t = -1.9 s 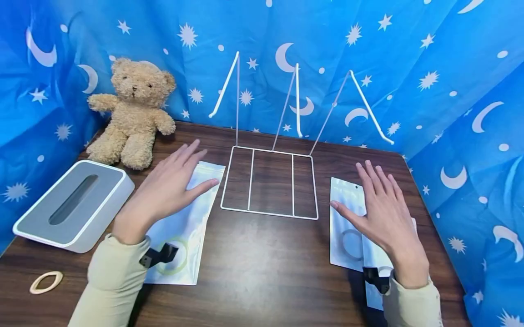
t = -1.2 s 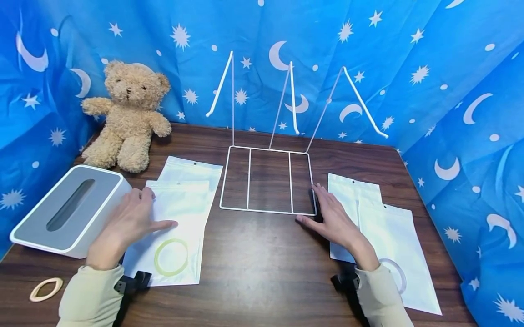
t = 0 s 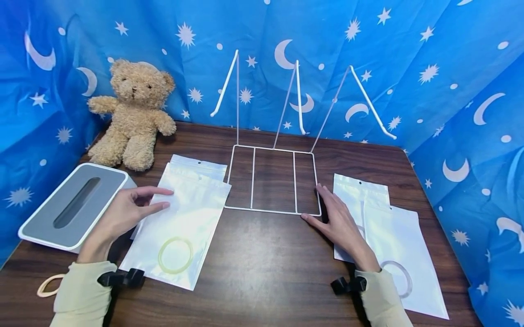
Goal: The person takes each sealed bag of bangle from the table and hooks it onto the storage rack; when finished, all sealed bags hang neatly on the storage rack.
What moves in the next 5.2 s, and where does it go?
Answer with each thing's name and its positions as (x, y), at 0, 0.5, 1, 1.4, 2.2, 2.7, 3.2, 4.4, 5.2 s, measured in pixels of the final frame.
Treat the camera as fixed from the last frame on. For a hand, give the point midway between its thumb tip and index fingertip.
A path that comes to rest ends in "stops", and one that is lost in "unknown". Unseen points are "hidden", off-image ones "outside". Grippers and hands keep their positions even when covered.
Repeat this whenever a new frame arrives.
sealed bag with yellow-green bangle: (180, 224) (192, 213) (198, 175) (205, 165) (223, 125) (230, 108) (228, 105) (234, 97) (234, 97)
sealed bag with mottled brown bangle: (197, 169) (197, 169) (197, 169) (197, 169) (197, 169) (197, 169) (197, 169) (197, 169) (190, 208)
left hand: (174, 198) (176, 189) (168, 161) (173, 149) (200, 107) (210, 90) (209, 97) (174, 193) (174, 189)

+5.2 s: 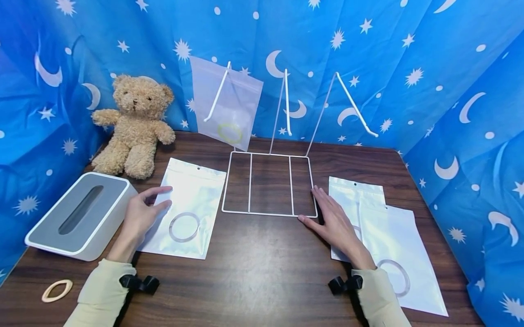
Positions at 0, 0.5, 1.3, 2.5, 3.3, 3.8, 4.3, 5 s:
sealed bag with mottled brown bangle: (186, 207) (186, 205) (267, 197) (282, 152) (282, 125) (277, 117) stops
left hand: (174, 194) (173, 189) (232, 187) (254, 144) (261, 119) (254, 132) (235, 187) (237, 197)

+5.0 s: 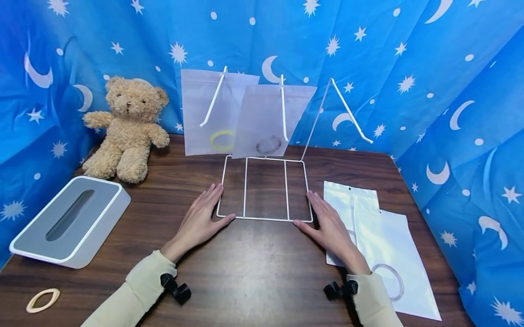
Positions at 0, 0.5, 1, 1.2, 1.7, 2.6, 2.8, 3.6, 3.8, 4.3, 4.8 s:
sealed bag with brown bangle: (393, 263) (393, 263) (393, 263) (393, 263) (391, 262) (395, 261) (395, 259) (370, 201) (366, 193) (358, 188) (353, 184)

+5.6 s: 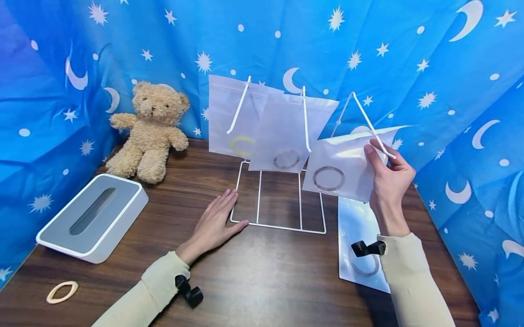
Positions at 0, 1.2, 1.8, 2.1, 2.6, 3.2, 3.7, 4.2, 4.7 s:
sealed bag with brown bangle: (347, 163) (348, 147) (351, 138) stops
sealed bag with grayish bangle: (365, 243) (365, 243) (365, 243) (365, 243) (373, 243) (376, 246) (367, 226) (321, 198) hidden
right hand: (377, 145) (369, 145) (394, 212) (388, 236) (389, 235) (391, 226) (382, 215) (343, 193) unknown

